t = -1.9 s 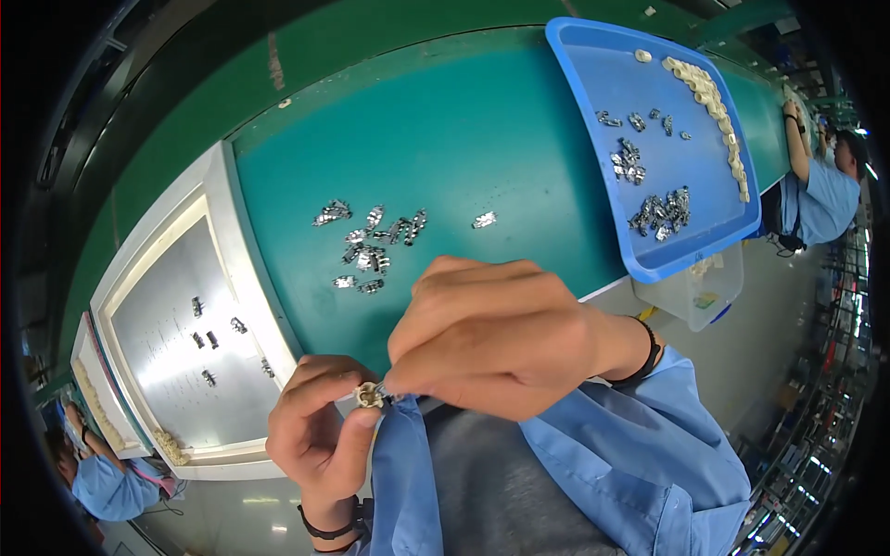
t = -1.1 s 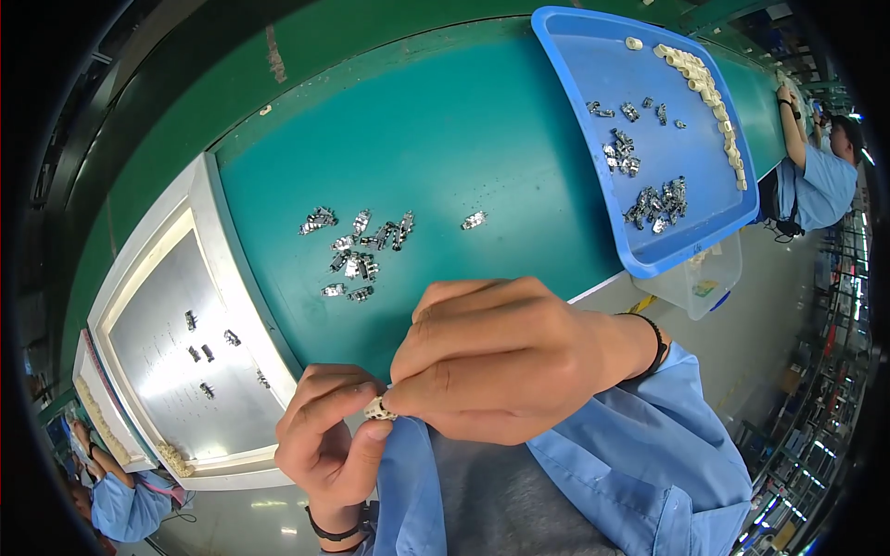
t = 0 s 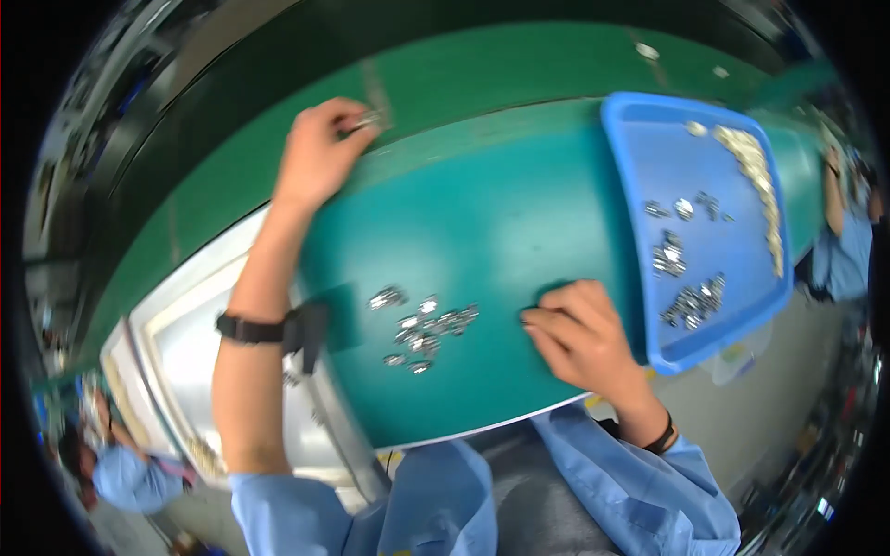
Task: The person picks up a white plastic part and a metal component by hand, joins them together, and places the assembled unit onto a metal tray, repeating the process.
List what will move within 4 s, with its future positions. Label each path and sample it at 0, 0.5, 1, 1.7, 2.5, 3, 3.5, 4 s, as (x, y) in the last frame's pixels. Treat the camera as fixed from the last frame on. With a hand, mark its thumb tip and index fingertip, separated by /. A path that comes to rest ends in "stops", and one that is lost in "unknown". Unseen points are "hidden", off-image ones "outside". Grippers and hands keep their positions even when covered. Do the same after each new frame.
white plastic socket: (370, 120) (454, 79) stops
white plastic socket: hidden hidden hidden (381, 451) (446, 462) (446, 458) (397, 353) (412, 100)
small metal component: (541, 316) (559, 308) (566, 294) (448, 451) (474, 468) (463, 460) hidden hidden
left hand: (367, 132)/(357, 115) (180, 429)/(176, 424) (205, 436)/(199, 435) (372, 451)/(368, 432) (439, 469)/(430, 438) (444, 464)/(441, 434) (394, 363)/(396, 335) (411, 109)/(401, 100)
right hand: (537, 330)/(534, 319) (570, 306)/(561, 294) (583, 295)/(576, 281) (466, 432)/(458, 416) (464, 462)/(467, 449) (471, 453)/(472, 443) (487, 360)/(475, 325) (487, 336)/(484, 325)

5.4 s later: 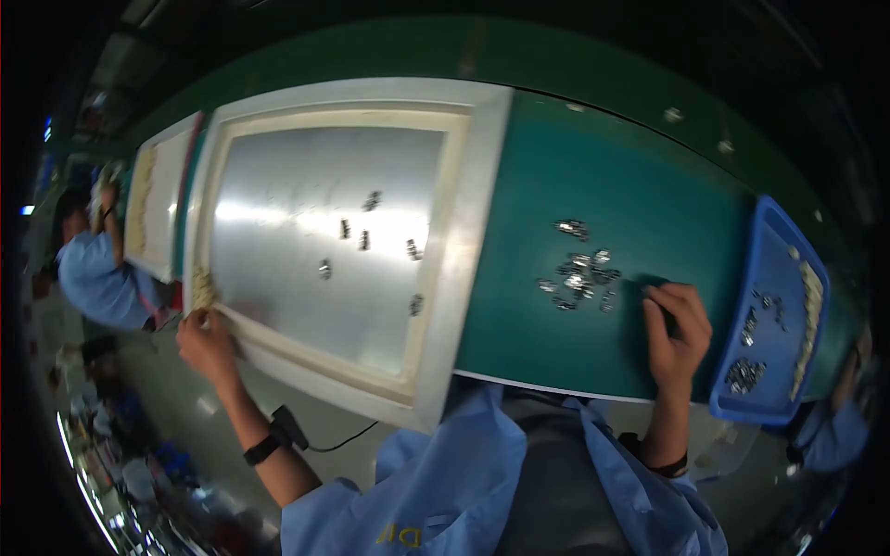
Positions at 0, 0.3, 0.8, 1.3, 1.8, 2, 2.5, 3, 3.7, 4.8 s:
white plastic socket: hidden hidden (461, 332) (579, 364) (586, 362) (593, 365) (593, 371) (600, 375) (611, 291) (698, 115)
small metal component: (647, 292) (633, 292) (614, 346) (603, 370) (607, 365) (605, 367) (604, 370) (594, 375) hidden hidden
left hand: (209, 310)/(202, 313) (198, 311)/(189, 310) (437, 339)/(428, 310) (549, 367)/(571, 333) (553, 362)/(577, 330) (559, 363)/(581, 332) (562, 368)/(587, 340) (564, 369)/(593, 343) (551, 291)/(569, 268) (390, 103)/(404, 57)
right hand: (652, 303)/(653, 293) (644, 303)/(644, 289) (620, 353)/(623, 340) (600, 379)/(620, 359) (608, 385)/(624, 371) (606, 384)/(620, 371) (604, 388)/(620, 371) (608, 389)/(625, 371) (607, 344)/(625, 304) (631, 324)/(637, 321)

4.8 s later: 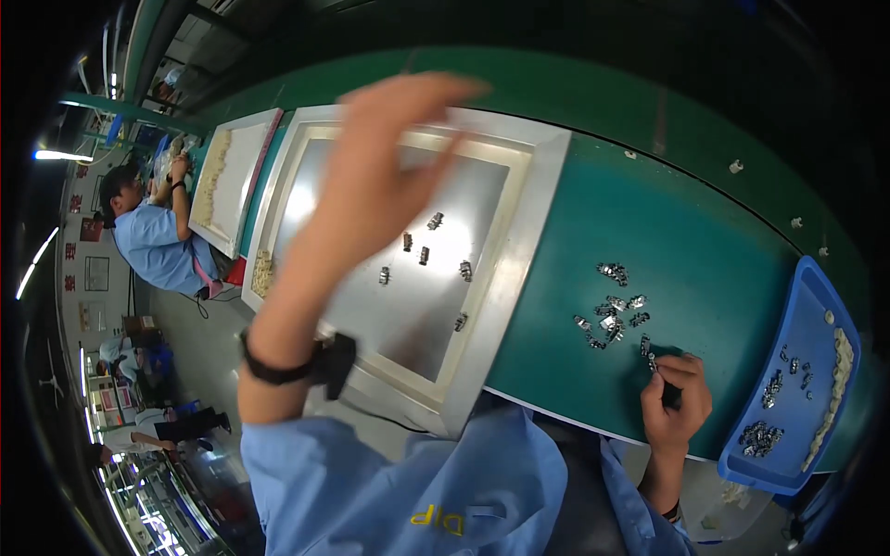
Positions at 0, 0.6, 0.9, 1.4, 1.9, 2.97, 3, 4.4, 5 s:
white plastic socket: hidden hidden hidden hidden (458, 389) (523, 414) (523, 414) (535, 418) (540, 412)
small metal component: hidden hidden hidden hidden (562, 420) (583, 427) (583, 428) (599, 428) hidden
left hand: (451, 143)/(464, 102) (262, 285)/(255, 279) (265, 280)/(261, 272) (279, 274)/(280, 265) (484, 391)/(506, 376) (548, 412)/(569, 404) (548, 413)/(570, 405) (568, 420)/(581, 407) (571, 421)/(587, 392)
right hand: (657, 372)/(662, 370) (663, 369)/(659, 356) (660, 366)/(659, 355) (657, 369)/(661, 357) (573, 420)/(592, 398) (594, 434)/(609, 423) (593, 435)/(608, 424) (592, 435)/(624, 437) (587, 419)/(616, 420)

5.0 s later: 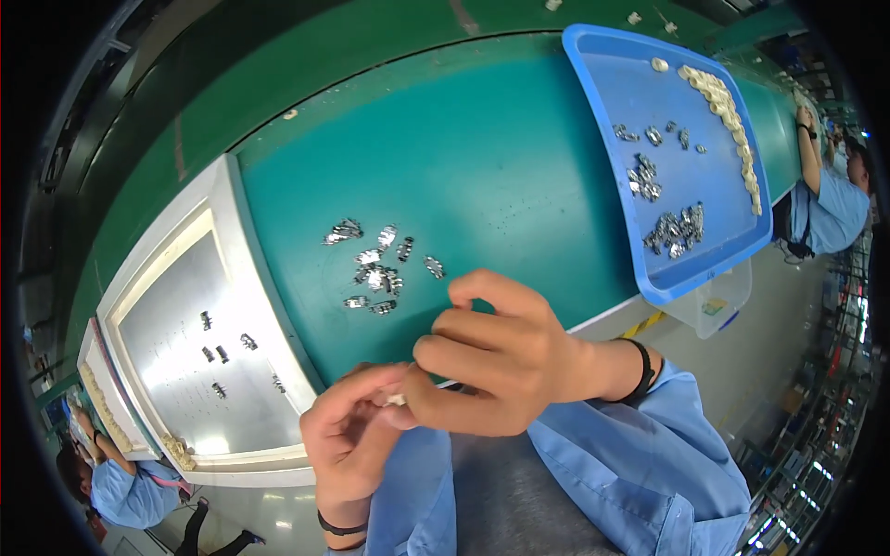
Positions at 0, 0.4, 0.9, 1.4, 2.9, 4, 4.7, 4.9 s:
white plastic socket: (396, 400) (347, 275) (426, 6) outside stops
white plastic socket: hidden hidden hidden hidden (302, 418) (406, 399) (413, 388) (393, 327)
small metal component: (434, 265) (434, 265) (422, 257) (446, 259) (415, 339) (442, 397) (426, 388) hidden
left hand: (396, 407)/(394, 366) (343, 291)/(345, 241) (422, 16)/(418, 8) (408, 43)/outside (303, 428)/(286, 413) (410, 400)/(387, 376) (421, 388)/(405, 369) (391, 337)/(387, 311)
right hand: (404, 396)/(435, 376) (436, 317)/(420, 270) (443, 289)/(427, 269) (471, 259)/(454, 251) (436, 353)/(408, 324) (440, 405)/(461, 383) (431, 391)/(451, 372) (434, 352)/(431, 323)

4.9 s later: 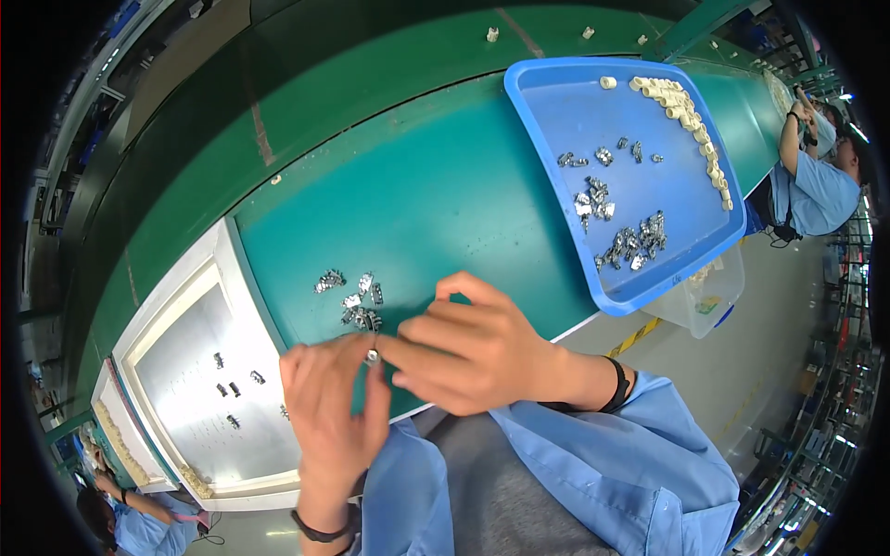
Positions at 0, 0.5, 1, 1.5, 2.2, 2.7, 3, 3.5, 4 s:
white plastic socket: (373, 356) (314, 111) (388, 73) stops
white plastic socket: hidden hidden hidden hidden hidden (309, 429) (343, 430) (365, 429) hidden
small metal component: hidden hidden hidden hidden (398, 320) (358, 400) (348, 432) (357, 430) hidden
left hand: (371, 365)/(364, 344) (317, 116)/(311, 103) (193, 309)/(172, 284) (197, 473)/(190, 473) (194, 461)/(185, 455) (294, 436)/(285, 414) (331, 437)/(328, 410) (351, 434)/(351, 404) (352, 406)/(347, 373)
right hand: (406, 375)/(400, 351) (400, 329)/(379, 316) (426, 315)/(411, 305) (435, 285)/(428, 285) (415, 325)/(398, 315) (366, 396)/(356, 377) (359, 439)/(353, 416) (372, 437)/(373, 419) (382, 403)/(349, 380)

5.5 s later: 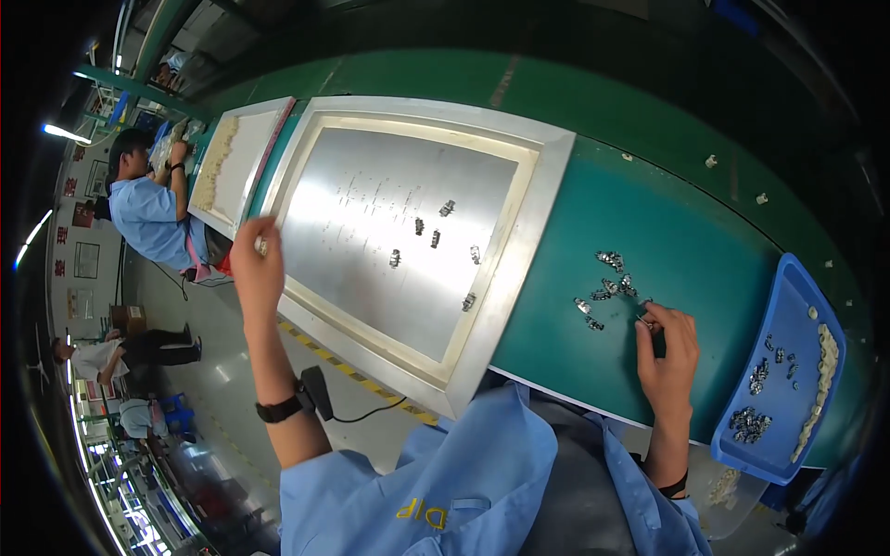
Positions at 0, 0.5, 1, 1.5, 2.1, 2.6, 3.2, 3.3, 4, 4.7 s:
white plastic socket: hidden hidden (270, 263) (569, 350) (601, 373) (578, 368) (590, 375) (591, 373) (664, 233) (743, 187)
small metal component: hidden hidden (629, 328) (630, 362) (647, 377) (630, 385) (623, 384) hidden hidden hidden
left hand: (281, 224)/(278, 216) (272, 267)/(265, 261) (285, 245)/(282, 242) (564, 355)/(566, 337) (594, 364)/(601, 352) (575, 324)/(582, 354) (588, 342)/(591, 363) (589, 340)/(593, 361) (660, 246)/(667, 231) (734, 195)/(731, 174)
right hand: (645, 326)/(649, 319) (642, 332)/(647, 328) (624, 335)/(637, 326) (633, 373)/(639, 360) (642, 397)/(658, 385) (632, 399)/(648, 394) (627, 400)/(638, 395) (625, 396)/(633, 390) (639, 337)/(648, 304) (629, 335)/(632, 317)

